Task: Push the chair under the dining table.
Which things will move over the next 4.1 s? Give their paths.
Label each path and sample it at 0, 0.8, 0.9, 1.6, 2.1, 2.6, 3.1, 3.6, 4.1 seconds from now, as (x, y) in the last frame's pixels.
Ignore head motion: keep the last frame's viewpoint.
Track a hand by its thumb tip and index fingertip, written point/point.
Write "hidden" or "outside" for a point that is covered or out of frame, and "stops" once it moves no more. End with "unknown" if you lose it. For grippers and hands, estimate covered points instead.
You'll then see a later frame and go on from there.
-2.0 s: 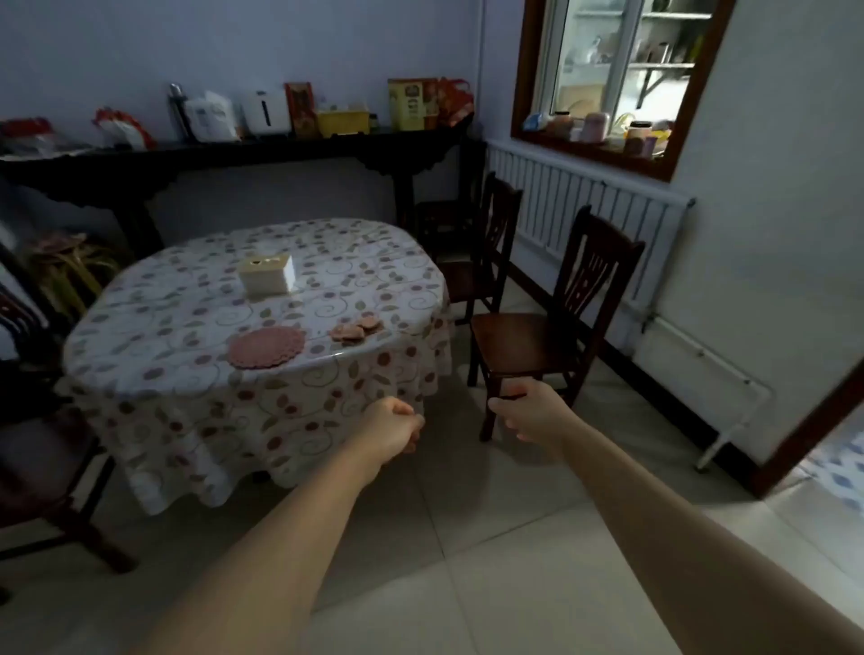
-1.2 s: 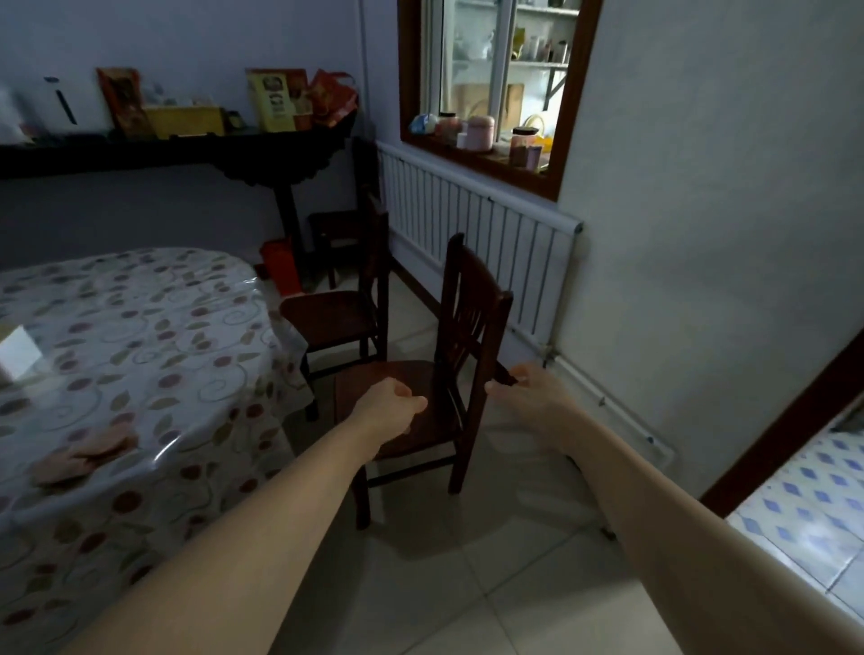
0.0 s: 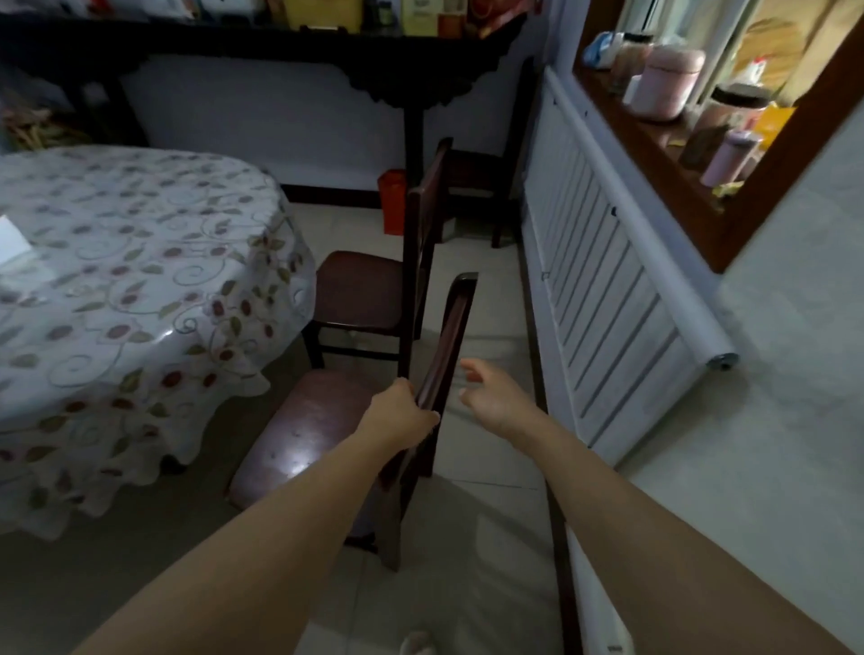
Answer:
dark wooden dining chair: (378, 452) (360, 418) (349, 415) (245, 367) (202, 357) (197, 368) (195, 362) (189, 350) (176, 346)
left hand: (436, 411)/(414, 401) (337, 355)/(331, 334) (312, 343)/(300, 329) (158, 292)/(118, 281) (124, 301)/(90, 292) (134, 328)/(100, 318) (133, 338)/(98, 321) (147, 298)/(92, 281) (274, 212)/(244, 196)
right hand: (461, 387)/(461, 357) (372, 316)/(348, 286) (357, 311)/(324, 279) (201, 256)/(181, 231) (158, 263)/(145, 247) (166, 279)/(150, 267) (176, 268)/(164, 262) (181, 268)/(140, 234) (301, 204)/(285, 168)

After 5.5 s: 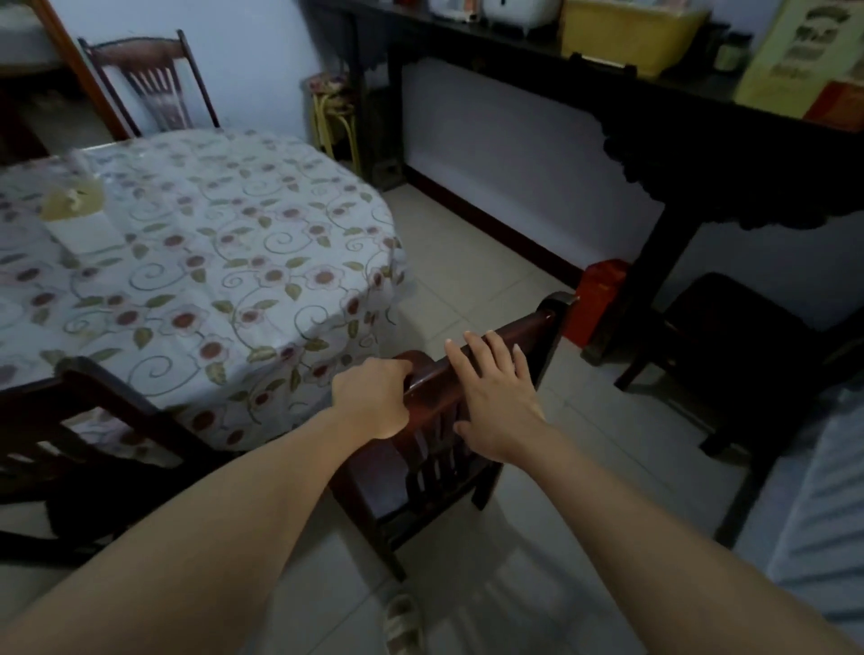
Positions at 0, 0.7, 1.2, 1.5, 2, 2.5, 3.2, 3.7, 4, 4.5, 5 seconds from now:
dark wooden dining chair: (439, 452) (377, 364) (343, 334) (334, 346) (339, 383) (346, 376) (338, 375) (347, 375) stops
left hand: (407, 397)/(411, 378) (323, 291)/(302, 269) (290, 266)/(269, 246) (283, 280)/(264, 260) (279, 335)/(263, 318) (287, 316)/(272, 301) (289, 301)/(275, 288) (305, 296)/(285, 280) (326, 223)/(308, 220) (404, 134)/(379, 120) (405, 76)/(380, 65)
right hand: (447, 415)/(448, 332) (377, 270)/(372, 233) (337, 243)/(330, 216) (330, 261)/(319, 237) (350, 297)/(332, 283) (357, 283)/(343, 275) (357, 269)/(343, 259) (357, 279)/(328, 244) (356, 234)/(345, 198) (427, 143)/(417, 109) (427, 83)/(416, 54)

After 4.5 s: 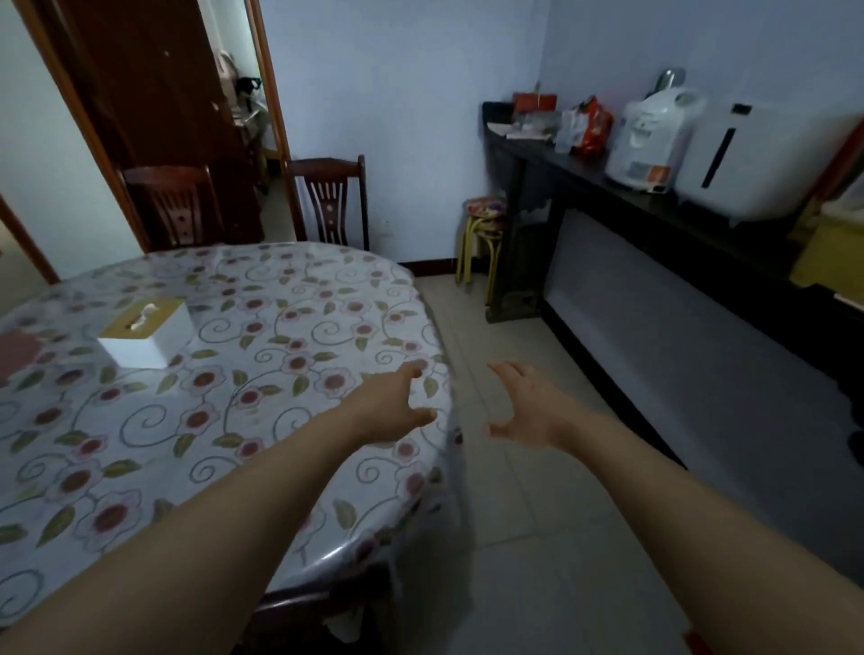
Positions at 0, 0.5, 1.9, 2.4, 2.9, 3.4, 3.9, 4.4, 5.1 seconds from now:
dark wooden dining chair with a label: (328, 205) (328, 205) (328, 205) (328, 205) (328, 205) (339, 199) (339, 199) (328, 206) (314, 217)
left hand: (438, 408)/(420, 364) (502, 288)/(477, 264) (423, 156)/(409, 153) (391, 142)/(378, 142) (361, 144)/(347, 146) (343, 160)/(330, 166) (339, 163)/(328, 166) (324, 162)/(315, 164) (319, 186)/(315, 183)
right hand: (475, 427)/(487, 357) (534, 301)/(536, 256) (439, 161)/(430, 144) (406, 142)/(396, 129) (365, 140)/(352, 133) (334, 155)/(319, 151) (326, 163)/(315, 160) (314, 171)/(301, 156) (290, 186)/(281, 177)

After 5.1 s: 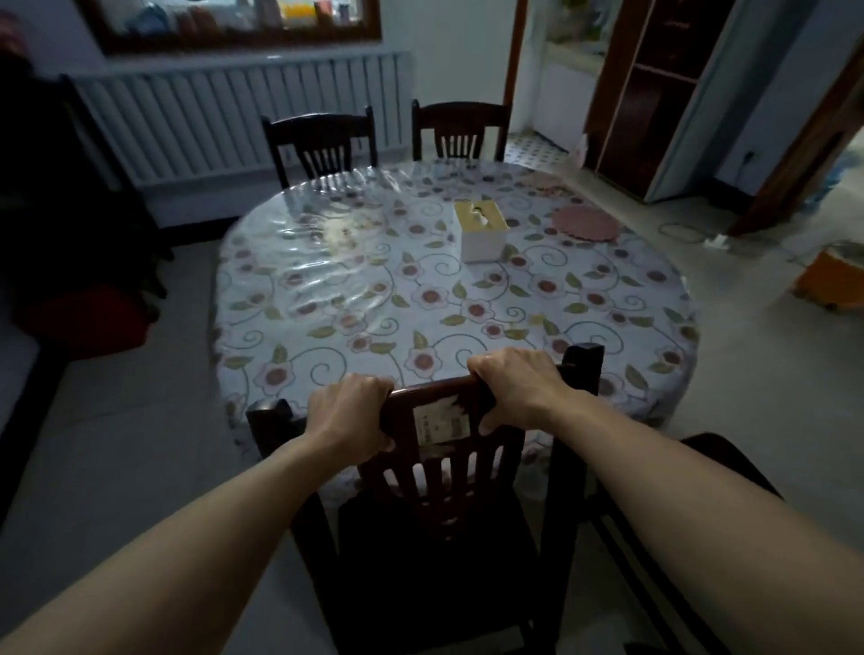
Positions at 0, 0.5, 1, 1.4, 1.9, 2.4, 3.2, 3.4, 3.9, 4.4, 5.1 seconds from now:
dark wooden dining chair with a label: (435, 500) (431, 503) (443, 545) (429, 565) (402, 547) (438, 505) (428, 501) (406, 495) (414, 471) stops
dark wooden dining chair with stickers: (702, 520) (702, 520) (702, 520) (702, 520) (702, 520) (702, 520) (702, 520) (702, 520) (702, 520) (702, 520) outside
left hand: (389, 439)/(390, 408) (395, 458)/(391, 434) (392, 546)/(401, 512) (365, 566)/(372, 538) (327, 575)/(337, 531) (379, 481)/(383, 462) (415, 488)/(408, 431) (496, 492)/(488, 425) (828, 576)/(804, 498) outside outside
right hand: (479, 430)/(484, 382) (473, 454)/(459, 409) (492, 525)/(475, 503) (476, 553)/(456, 526) (446, 510)/(425, 492) (472, 453)/(460, 441) (477, 475)/(468, 401) (545, 502)/(544, 420) outside outside outside

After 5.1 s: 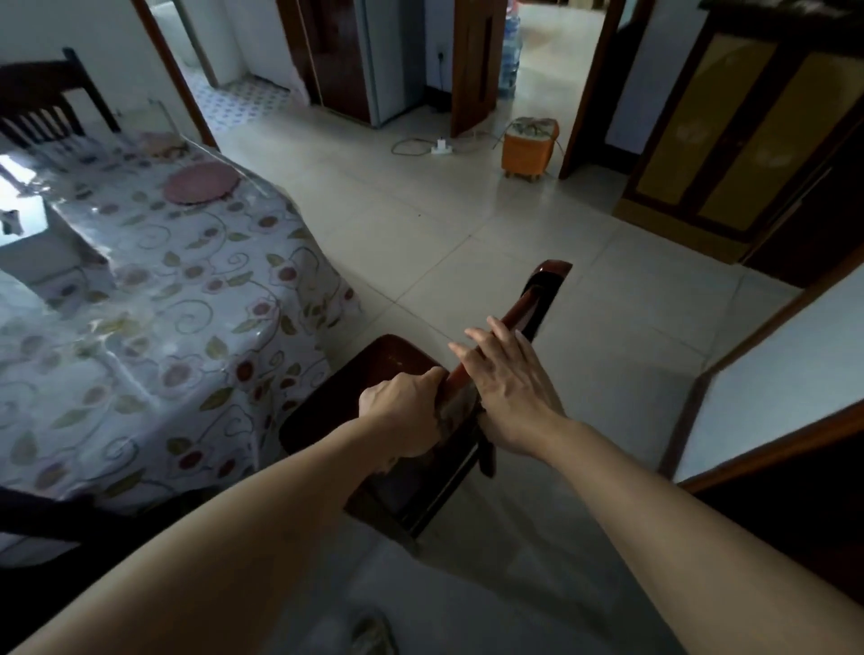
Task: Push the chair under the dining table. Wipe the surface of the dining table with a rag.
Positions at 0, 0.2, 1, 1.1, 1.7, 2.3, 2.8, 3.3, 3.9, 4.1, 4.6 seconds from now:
dark wooden dining chair with stickers: (432, 439) (404, 411) (337, 337) (325, 342) (292, 391) (296, 401) (288, 413) (299, 409) (299, 409) (299, 409) hidden
left hand: (440, 415)/(447, 379) (371, 349)/(385, 325) (240, 248)/(232, 225) (226, 249)/(219, 226) (203, 333)/(187, 319) (178, 368)/(177, 348) (168, 363)/(166, 346) (221, 297)/(187, 285) (309, 152)/(267, 132) (303, 128)/(261, 110) (238, 85)/(198, 76)
right hand: (483, 408)/(452, 334) (423, 336)/(391, 273) (298, 230)/(282, 192) (287, 231)/(270, 195) (250, 288)/(229, 285) (264, 306)/(238, 306) (251, 309)/(217, 308) (247, 296)/(223, 259) (330, 148)/(304, 110) (329, 125)/(302, 92) (266, 86)/(236, 61)

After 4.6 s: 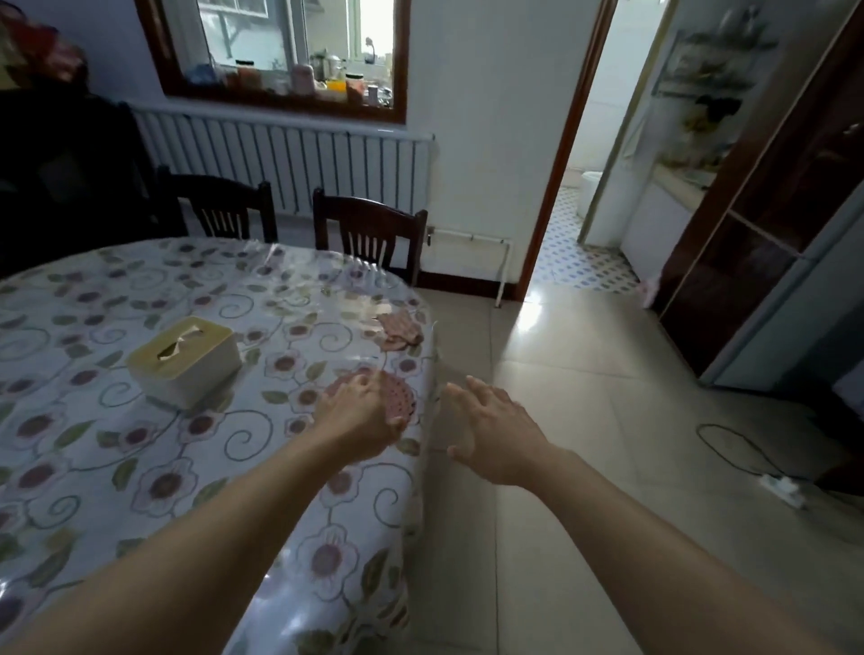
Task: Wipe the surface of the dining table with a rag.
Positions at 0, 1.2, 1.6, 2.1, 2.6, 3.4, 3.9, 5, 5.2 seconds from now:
pink rag: (398, 330) (401, 323) (391, 333) (370, 286) (336, 281) (306, 291) (321, 293) (232, 288) (236, 309)
left hand: (408, 416)/(382, 365) (408, 323)/(384, 314) (384, 319)/(363, 311) (365, 266)/(365, 267) (318, 268)/(313, 270) (275, 305)/(255, 300) (263, 308)/(245, 306) (247, 300)/(218, 305) (238, 314)/(219, 312)
right hand: (445, 444)/(447, 377) (424, 338)/(405, 323) (397, 314)/(390, 311) (363, 255)/(358, 255) (323, 248)/(330, 253) (296, 282)/(285, 271) (309, 289)/(291, 279) (218, 278)/(210, 267) (221, 302)/(200, 297)

